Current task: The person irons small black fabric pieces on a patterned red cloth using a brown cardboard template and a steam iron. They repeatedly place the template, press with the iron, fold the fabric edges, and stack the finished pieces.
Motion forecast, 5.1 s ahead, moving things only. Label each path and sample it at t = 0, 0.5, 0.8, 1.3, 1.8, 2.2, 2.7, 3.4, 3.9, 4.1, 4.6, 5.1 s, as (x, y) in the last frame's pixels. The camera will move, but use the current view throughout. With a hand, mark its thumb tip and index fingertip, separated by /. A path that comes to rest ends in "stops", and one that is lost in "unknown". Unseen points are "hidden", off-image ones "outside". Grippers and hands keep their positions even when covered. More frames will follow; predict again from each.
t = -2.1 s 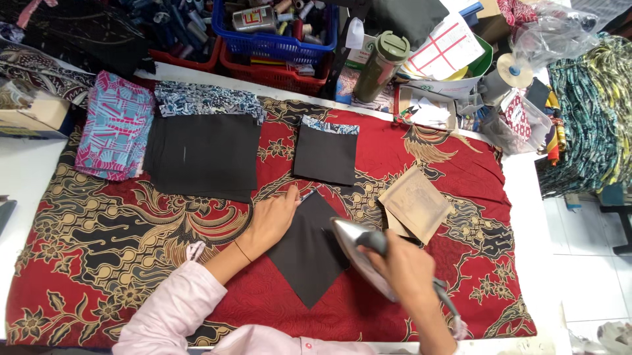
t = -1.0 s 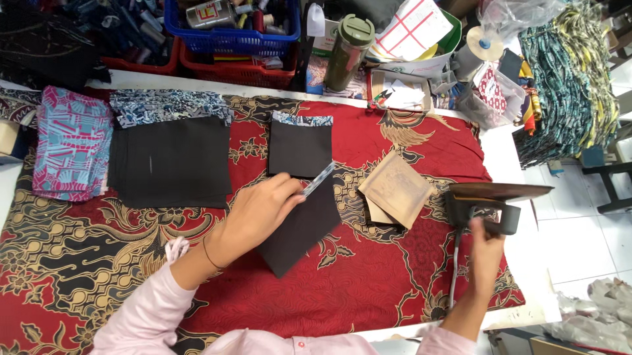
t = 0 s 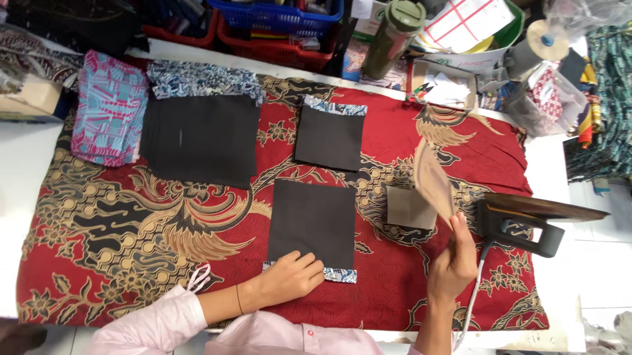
large brown cardboard template: (434, 181) (308, 229) (307, 235) (310, 240) (309, 240) (308, 242) (309, 240) (310, 241) (314, 243) (318, 242) (313, 243) (313, 243)
left hand: (313, 279)/(311, 277) (272, 245)/(269, 230) (273, 264)/(283, 208) (275, 276)/(283, 205) (274, 276)/(285, 207) (275, 276)/(283, 207) (275, 277)/(283, 207) (274, 276)/(284, 207) (291, 263)/(310, 224) (313, 258)/(331, 241) (332, 270)/(358, 256) (323, 270)/(344, 264)
right hand: (453, 240)/(455, 218) (339, 274)/(323, 256) (337, 284)/(318, 266) (337, 280)/(331, 262) (341, 278)/(337, 259) (338, 279)/(343, 251) (339, 278)/(353, 244) (338, 280)/(348, 248) (342, 278)/(344, 252) (346, 276)/(361, 251) (339, 282)/(345, 279) (496, 235)/(533, 237)

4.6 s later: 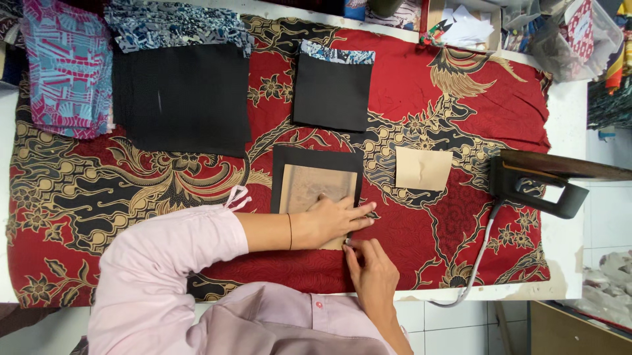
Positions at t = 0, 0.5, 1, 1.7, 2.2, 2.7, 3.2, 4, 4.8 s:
steam iron: (543, 180) (546, 181) (410, 255) (369, 247) (361, 210) (359, 230) (415, 256) (527, 185) (527, 185)
small tan cardboard piece: (423, 169) (423, 169) (423, 169) (423, 169) (423, 169) (423, 169) (423, 169) (429, 172) (363, 214)
left hand: (336, 230)/(365, 217) (327, 231)/(349, 224) (332, 232)/(350, 225) (309, 232)/(335, 191) (307, 234)/(333, 188) (305, 233)/(345, 187) (307, 233)/(353, 194) (305, 236)/(349, 195) (303, 236)/(340, 187)
right hand: (345, 247)/(351, 243) (517, 195)/(558, 198) (428, 239)/(436, 246) (378, 233)/(399, 244) (372, 196)/(394, 203) (369, 218)/(390, 227) (428, 247)/(447, 247) (400, 180)/(443, 172) (378, 231)/(350, 208)

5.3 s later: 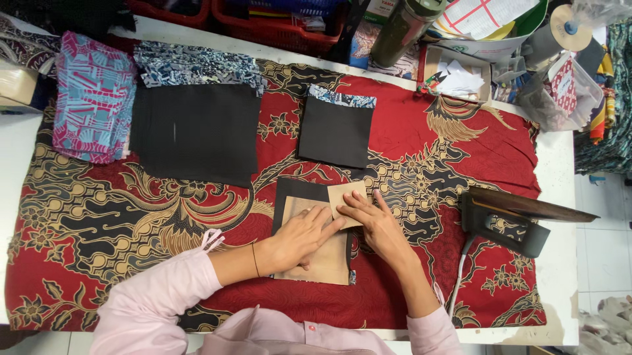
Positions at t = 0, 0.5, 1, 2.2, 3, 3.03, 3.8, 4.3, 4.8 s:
steam iron: (512, 219) (512, 219) (512, 219) (512, 219) (476, 224) (461, 231) (309, 297) (301, 276) (305, 265)
black fabric piece with patterned trim: (312, 229) (314, 229) (313, 223) (319, 221) (320, 226) (320, 226) (320, 223) stops
small tan cardboard piece: (349, 204) (426, 191) (425, 203) stops
left hand: (306, 266)/(341, 214) (295, 262)/(324, 209) (271, 242)/(285, 211) (280, 259)/(295, 219) (279, 259)/(294, 221) (279, 258)/(294, 221) (281, 227)/(297, 218) (289, 215)/(304, 217) (299, 211)/(299, 207)
right hand: (363, 220)/(340, 205) (416, 212)/(421, 181) (302, 260)/(303, 223) (306, 257)/(307, 224) (489, 229)/(491, 223) (478, 233)/(477, 226) (305, 302)/(326, 289) (301, 277)/(323, 275) (300, 255)/(321, 256)

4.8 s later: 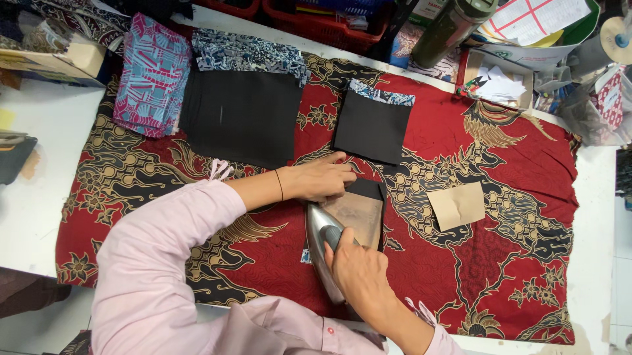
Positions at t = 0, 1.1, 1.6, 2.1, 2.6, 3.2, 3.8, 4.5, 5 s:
steam iron: (332, 251) (344, 218) (394, 222) (553, 222) (562, 222) stops
large brown cardboard template: (354, 225) (354, 225) (345, 231) (353, 230) (349, 230) (344, 234) (345, 239) (362, 237) (363, 237)
small tan cardboard piece: (456, 205) (456, 205) (456, 205) (456, 205) (462, 192) (308, 219) (325, 189) (468, 180) (471, 182)
left hand: (327, 203)/(328, 199) (308, 215)/(313, 211) (309, 241)/(320, 231) (311, 248)/(323, 234) (321, 250)/(330, 238) (337, 268)/(335, 256) (346, 258)/(342, 251) (366, 233)/(380, 224) (364, 240)/(384, 223)
right hand: (326, 244)/(347, 248) (338, 201)/(358, 207) (409, 208)/(431, 208) (533, 238)/(544, 239) (452, 206)/(456, 192) (323, 230)/(301, 220) (339, 201)/(317, 188) (422, 206)/(429, 192) (399, 202)/(402, 197)

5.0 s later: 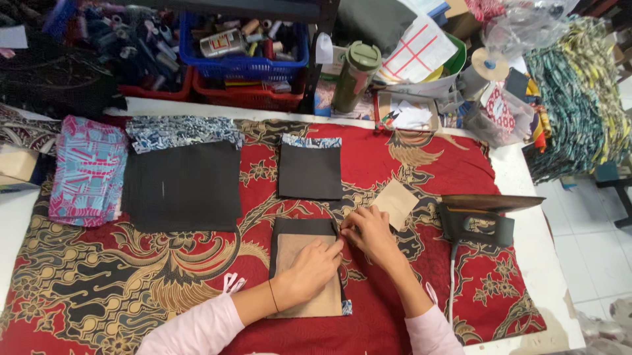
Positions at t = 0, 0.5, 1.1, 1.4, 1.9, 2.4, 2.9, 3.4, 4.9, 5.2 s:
steam iron: (481, 218) (481, 218) (481, 218) (481, 218) (481, 218) (481, 218) (421, 233) (368, 258) stops
black fabric piece with patterned trim: (307, 266) (310, 262) (311, 263) (310, 265) (311, 269) (308, 270) (308, 269) (310, 267) (296, 270) (295, 272)
left hand: (321, 277)/(336, 256) (322, 275)/(335, 253) (323, 278)/(337, 254) (325, 276)/(336, 252) (326, 273)/(335, 250) (326, 273)/(337, 252) (327, 275)/(335, 257) (324, 277)/(328, 267) (270, 258)/(273, 240) (271, 260)/(270, 240)
right hand: (344, 233)/(345, 227) (337, 227)/(337, 210) (341, 227)/(342, 221) (343, 239)/(341, 212) (346, 250)/(347, 230) (446, 241)/(481, 240) (421, 232)/(443, 234) (355, 248)/(379, 241) (278, 231)/(280, 226) (279, 237)/(280, 229)

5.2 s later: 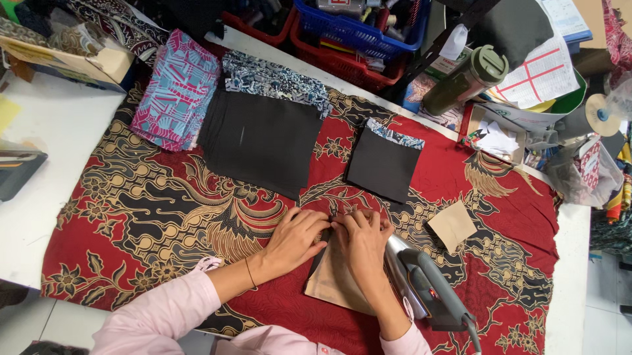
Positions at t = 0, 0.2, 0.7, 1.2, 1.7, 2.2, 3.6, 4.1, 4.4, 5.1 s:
steam iron: (425, 282) (425, 282) (419, 274) (388, 243) (370, 234) (381, 250) (545, 276) stops
small tan cardboard piece: (451, 226) (451, 226) (451, 226) (451, 226) (451, 226) (451, 226) (384, 234) (365, 261) (355, 232) (341, 240)
right hand: (336, 225)/(339, 217) (333, 232)/(334, 222) (381, 260)/(402, 243) (369, 237)/(398, 234) (350, 241)/(370, 229) (361, 255)/(381, 241) (392, 264)/(383, 227) (375, 286)/(357, 252) (362, 258)/(348, 225) (348, 264)/(335, 238)

